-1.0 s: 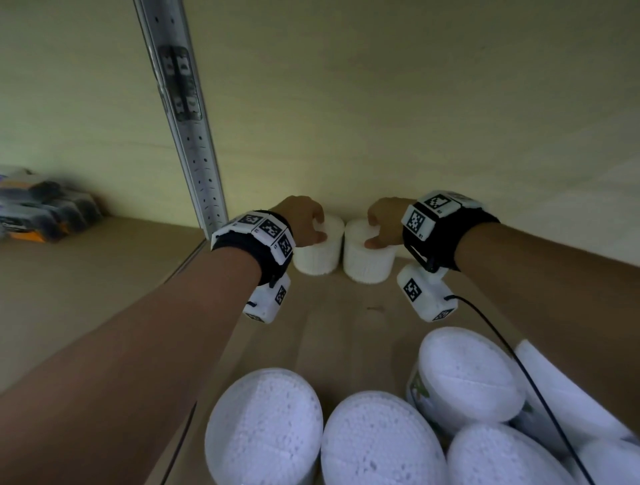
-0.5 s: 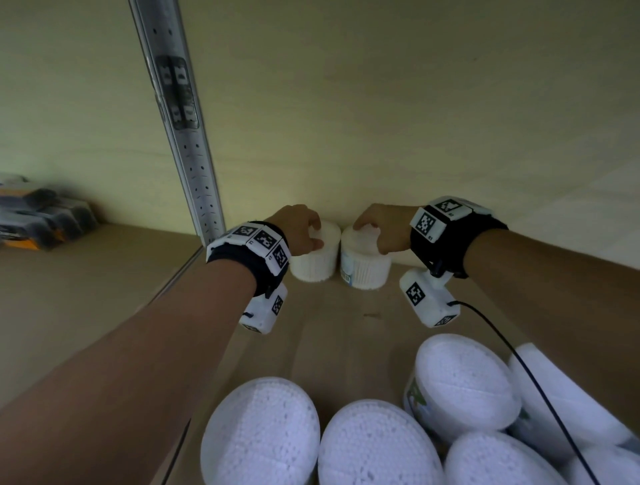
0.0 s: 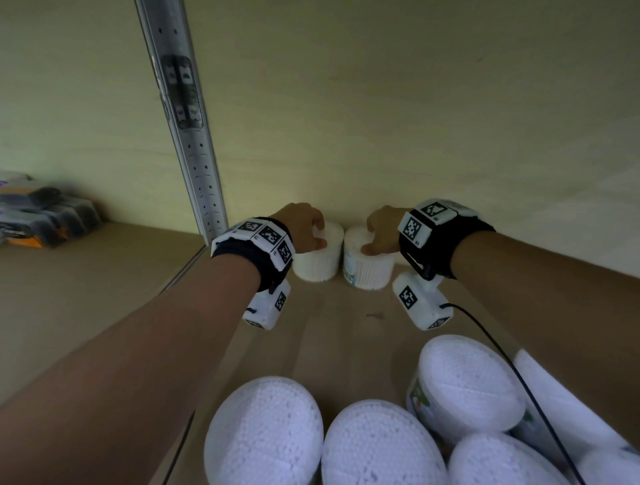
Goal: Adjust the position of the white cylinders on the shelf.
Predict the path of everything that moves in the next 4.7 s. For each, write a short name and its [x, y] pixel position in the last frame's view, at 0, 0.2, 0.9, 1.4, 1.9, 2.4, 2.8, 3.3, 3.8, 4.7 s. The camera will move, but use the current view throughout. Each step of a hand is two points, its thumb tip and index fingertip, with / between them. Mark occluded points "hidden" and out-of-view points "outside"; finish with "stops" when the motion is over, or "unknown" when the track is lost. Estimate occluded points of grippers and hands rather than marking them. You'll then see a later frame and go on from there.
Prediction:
left hand: [326, 239]/[320, 224] [326, 240]/[320, 224] [325, 240]/[319, 224] [325, 240]/[320, 225] [323, 241]/[321, 226] [301, 236]/[331, 237] [340, 238]/[323, 226] [307, 240]/[336, 235] [337, 236]/[318, 225] [313, 243]/[333, 230]
right hand: [359, 242]/[374, 229] [372, 245]/[369, 223] [356, 246]/[376, 230] [376, 244]/[367, 222] [377, 243]/[362, 217] [377, 244]/[364, 219] [377, 244]/[363, 220] [377, 245]/[363, 220] [378, 245]/[363, 219] [376, 246]/[367, 227]

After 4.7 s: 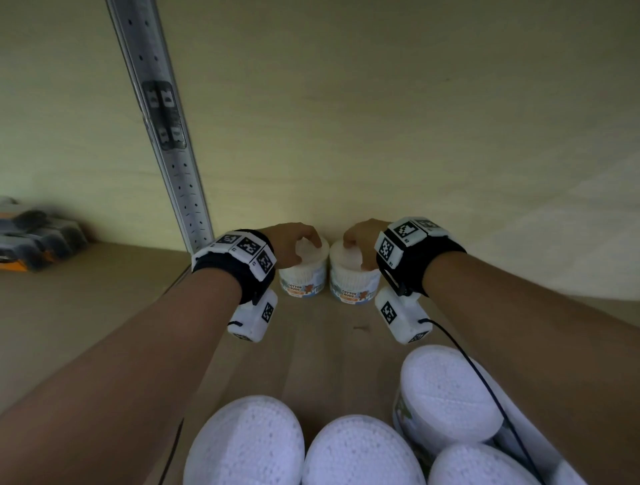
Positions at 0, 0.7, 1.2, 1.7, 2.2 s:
white cylindrical tub with colorful label: [304, 269] [293, 315] [281, 365] [276, 386] [279, 387]
white cylindrical tub with colorful label: [354, 273] [355, 319] [357, 369] [355, 387] [356, 391]
left hand: [298, 257]/[318, 243] [295, 307]/[314, 283] [279, 367]/[306, 327] [267, 394]/[300, 349] [300, 372]/[306, 331]

